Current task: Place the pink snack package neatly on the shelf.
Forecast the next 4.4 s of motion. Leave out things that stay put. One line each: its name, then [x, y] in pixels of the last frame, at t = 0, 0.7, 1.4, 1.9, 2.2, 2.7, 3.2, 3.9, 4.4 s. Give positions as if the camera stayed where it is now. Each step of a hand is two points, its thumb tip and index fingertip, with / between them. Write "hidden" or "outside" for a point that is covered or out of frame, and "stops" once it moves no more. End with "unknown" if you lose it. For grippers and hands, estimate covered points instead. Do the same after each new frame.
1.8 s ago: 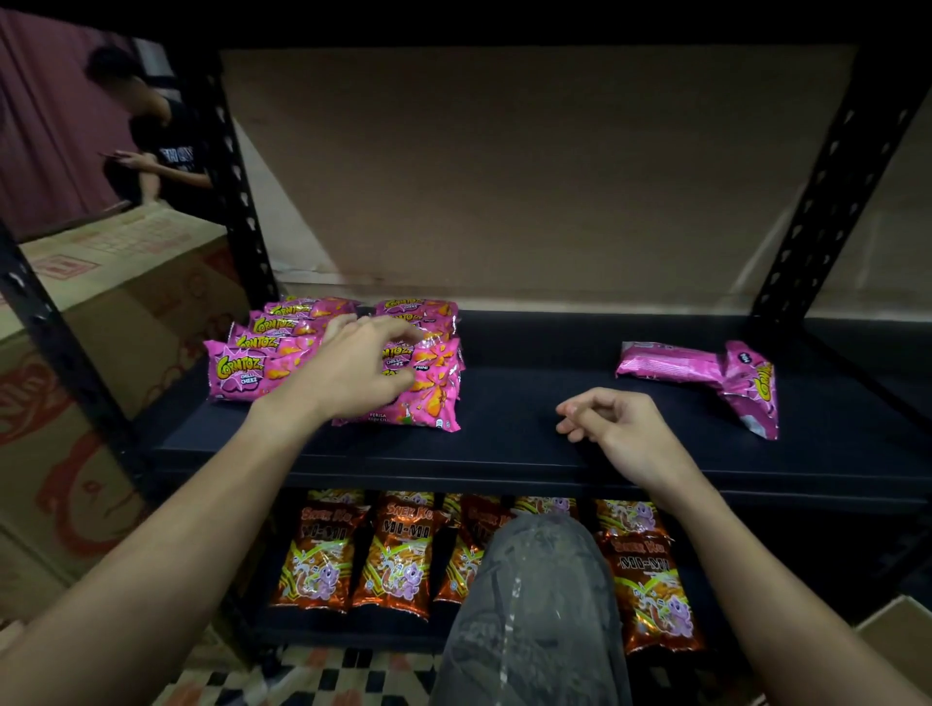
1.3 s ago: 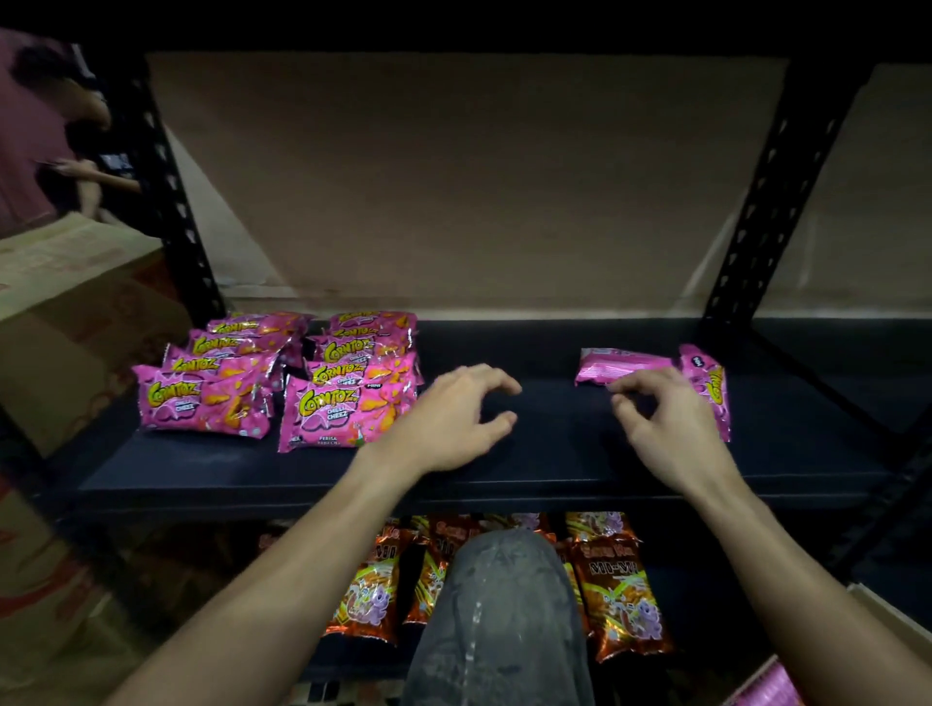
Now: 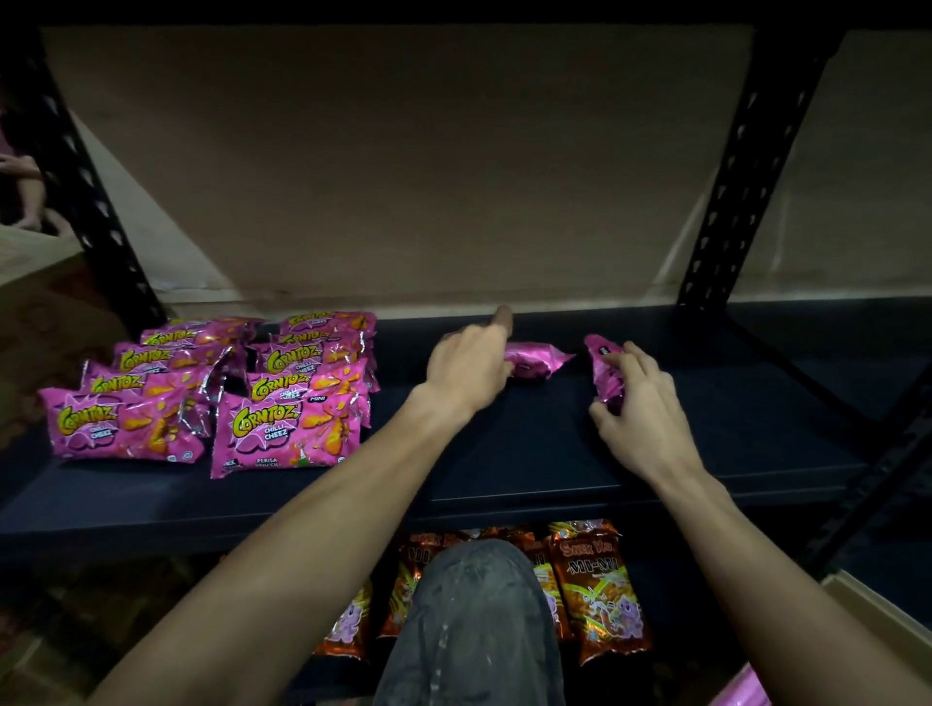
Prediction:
pink Corntoz snack packet: [521, 360] [513, 369] [446, 332] [437, 324] [430, 326] [438, 325] [438, 325] hidden hidden
pink Corntoz snack packet: [606, 370] [608, 372] [602, 373] [604, 373] [604, 368] [586, 371] [544, 368] [468, 316] [445, 332]
left hand: [510, 358]/[502, 324] [503, 332]/[493, 319] [476, 361]/[454, 336] [465, 345]/[445, 328] [502, 334]/[483, 311] [579, 320]/[565, 366] [527, 370]/[529, 356] [476, 312]/[466, 298] [445, 328]/[439, 318]
right hand: [595, 408]/[608, 355] [602, 413]/[604, 357] [595, 415]/[599, 361] [596, 415]/[597, 361] [602, 395]/[600, 349] [567, 405]/[589, 339] [577, 379]/[581, 371] [576, 400]/[569, 406] [571, 408]/[561, 411]

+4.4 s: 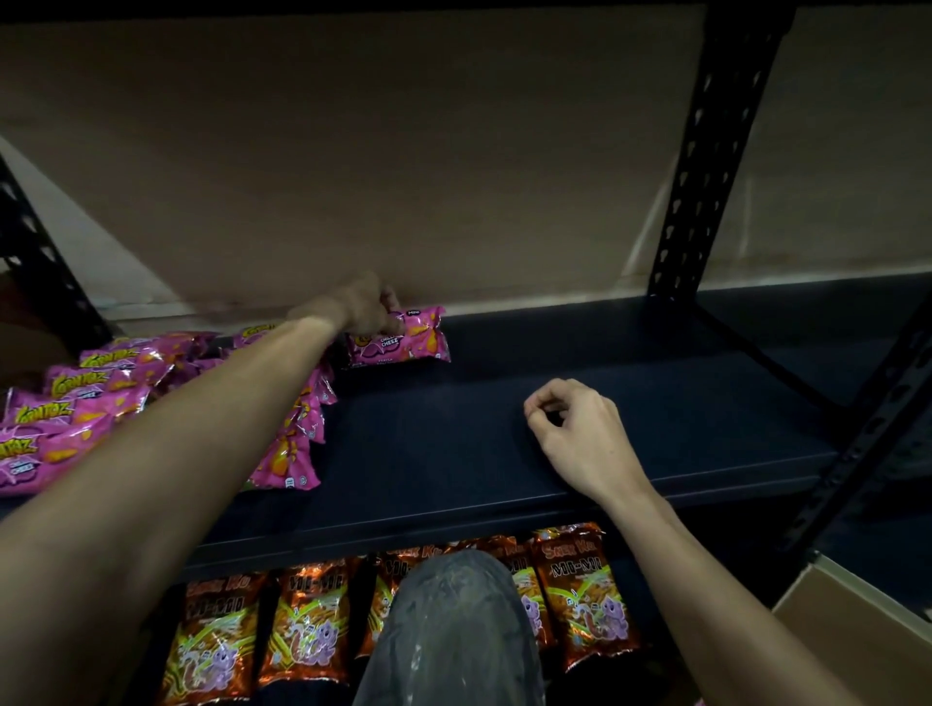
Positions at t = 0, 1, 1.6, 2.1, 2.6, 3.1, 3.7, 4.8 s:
left hand: [403, 332]/[396, 322] [402, 325]/[395, 316] [601, 451]/[599, 427] outside outside outside outside outside
right hand: [532, 409]/[522, 413] [531, 412]/[523, 417] [648, 486]/[640, 480] outside outside outside outside outside

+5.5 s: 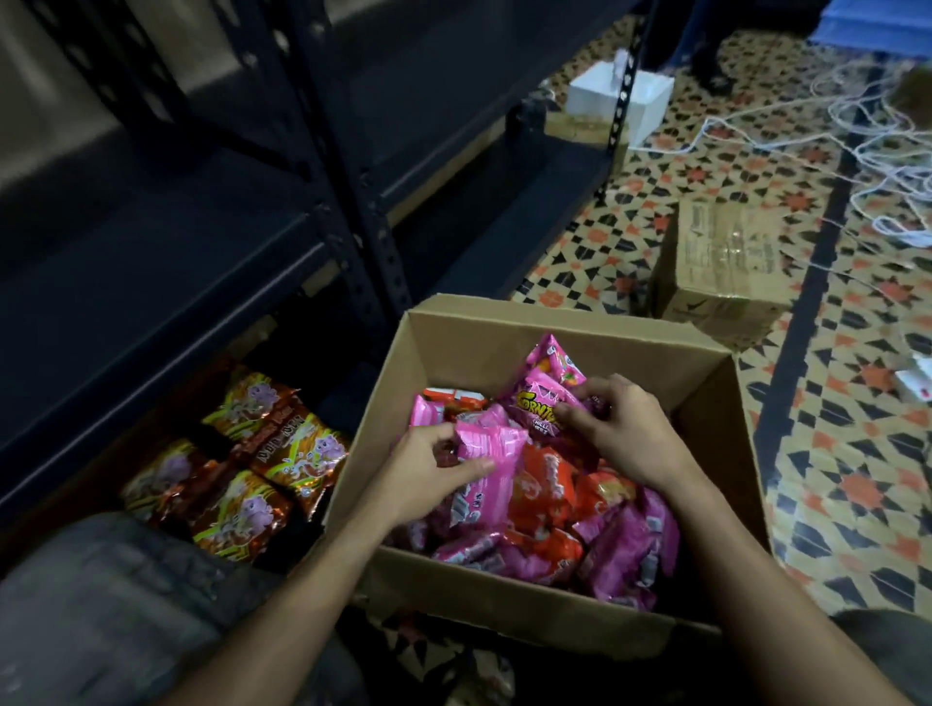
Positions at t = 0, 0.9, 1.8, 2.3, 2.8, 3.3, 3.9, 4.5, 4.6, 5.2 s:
pink Corntoz snack packet: [485, 473] outside outside outside outside outside outside outside outside outside
pink Corntoz snack packet: [488, 421] [144, 255] [75, 247] [75, 247] [75, 247] [75, 247] [75, 247] [75, 247] [75, 247] [42, 254]
pink Corntoz snack packet: [546, 408] [43, 153] [112, 209] [103, 207] stops
pink Corntoz snack packet: [553, 362] [53, 78] [194, 143] [107, 150] stops
left hand: [497, 464]/[487, 453] outside outside outside outside outside outside outside outside outside
right hand: [556, 407]/[563, 403] [55, 109]/[111, 156] outside/[49, 118] outside outside outside outside outside outside [69, 280]/[29, 220]

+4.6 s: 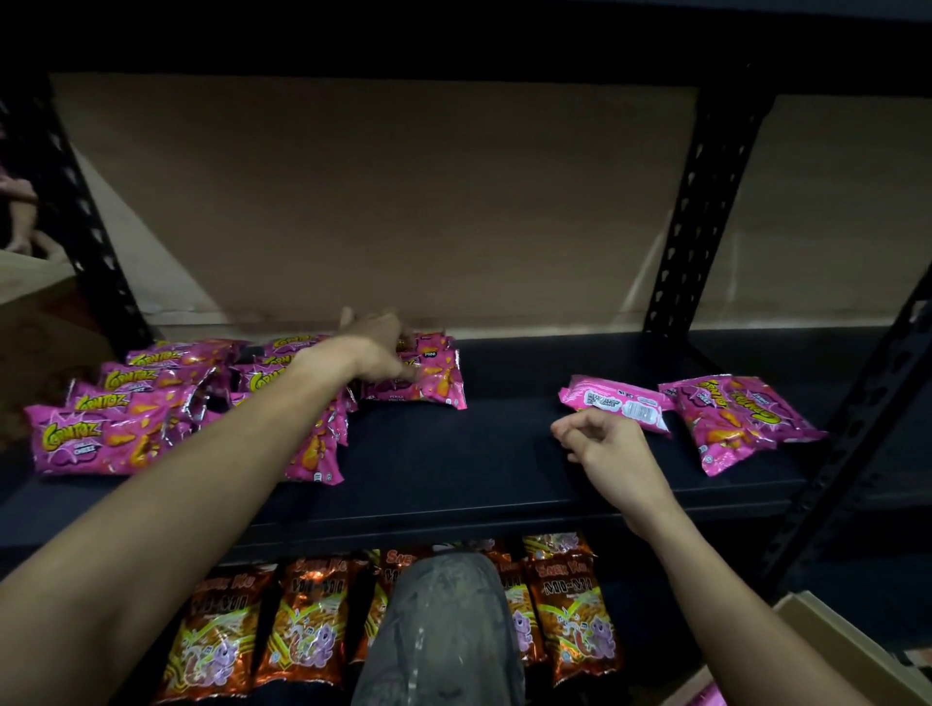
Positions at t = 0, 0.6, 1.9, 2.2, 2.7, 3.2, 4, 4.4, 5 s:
pink Corntoz snack packet: [418, 378] [397, 381] stops
pink Corntoz snack packet: [616, 402] [610, 400] [505, 406] [465, 356] [428, 374] [420, 391] [416, 409] [400, 408] [400, 408]
pink Corntoz snack packet: [712, 422] [712, 422] [712, 422] [712, 422] [712, 422] [712, 422] [712, 422] [707, 410] [637, 419]
left hand: [427, 374]/[415, 340] [496, 417]/[492, 398] [500, 421]/[488, 415] [460, 362]/[454, 346] [424, 374]/[422, 348] [413, 383]/[415, 366] [435, 376]/[428, 357] [512, 441]/[514, 432] [518, 456]/[522, 446]
right hand: [559, 429]/[551, 432] [633, 430]/[633, 388] [544, 433]/[535, 437] [549, 458]/[541, 449] [548, 462]/[542, 446] [549, 463]/[541, 447] [556, 462]/[549, 450] [718, 420]/[724, 410] [642, 447]/[660, 413]

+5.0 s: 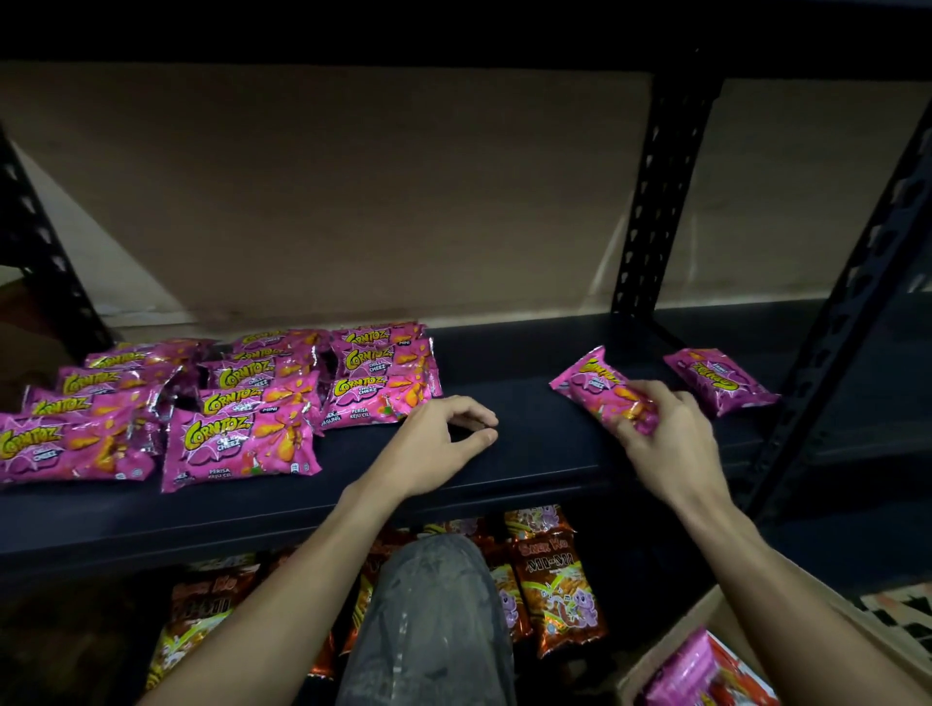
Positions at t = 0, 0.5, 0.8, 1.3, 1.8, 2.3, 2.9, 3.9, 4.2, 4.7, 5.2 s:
pink Corntoz snack packet: [379, 395] [379, 395] [383, 394] [386, 383] [397, 376] [394, 377] [391, 375] [384, 380] stops
pink Corntoz snack packet: [606, 393] [518, 402] [449, 427] [414, 431] [404, 420] [390, 411] [386, 410] [395, 412] stops
pink Corntoz snack packet: [721, 380] [721, 380] [721, 380] [721, 380] [721, 380] [721, 380] [721, 380] [721, 380] [699, 371] [671, 377] [577, 377]
left hand: [494, 434]/[498, 425] [446, 365]/[455, 352] [398, 354]/[411, 344] [382, 400]/[387, 368] [391, 394]/[392, 365] [386, 385]/[393, 369] [391, 347]/[395, 355] [493, 362]/[498, 358] [584, 424]/[584, 407] [581, 432]/[570, 388] [587, 390]/[579, 354]
right hand: [612, 419]/[628, 387] [541, 435]/[546, 383] [480, 441]/[477, 388] [444, 448]/[448, 387] [435, 432]/[434, 382] [422, 424]/[423, 364] [421, 427]/[430, 363] [537, 419]/[537, 391] [692, 402]/[696, 378] [663, 415]/[682, 375] [598, 383]/[582, 372]

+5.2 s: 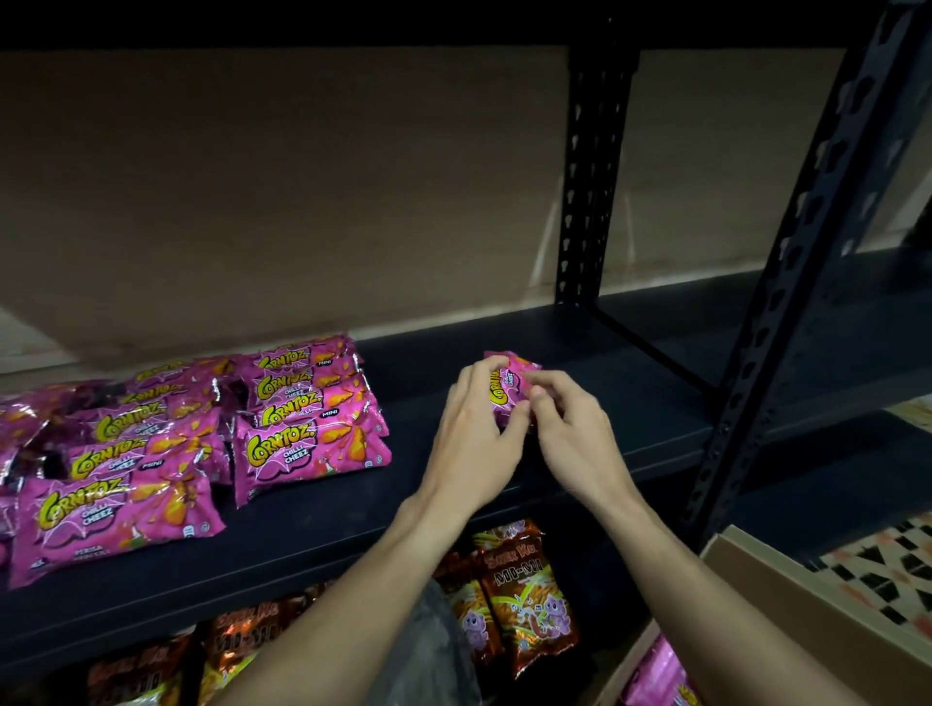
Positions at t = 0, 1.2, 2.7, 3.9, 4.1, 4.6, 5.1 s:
pink Corntoz snack packet: [510, 386] [467, 354] [431, 347] hidden hidden hidden hidden
pink Corntoz snack packet: [654, 675] [654, 675] [654, 675] [691, 657] [690, 658] [697, 670] [693, 705]
left hand: [524, 397]/[513, 358] [491, 384]/[467, 349] [633, 444]/[626, 425] outside/[697, 680] outside/[686, 680] [696, 676]/[697, 623] [693, 699]/[693, 664]
right hand: [536, 387]/[519, 376] [599, 422]/[598, 404] [654, 511]/[654, 466] outside outside outside outside

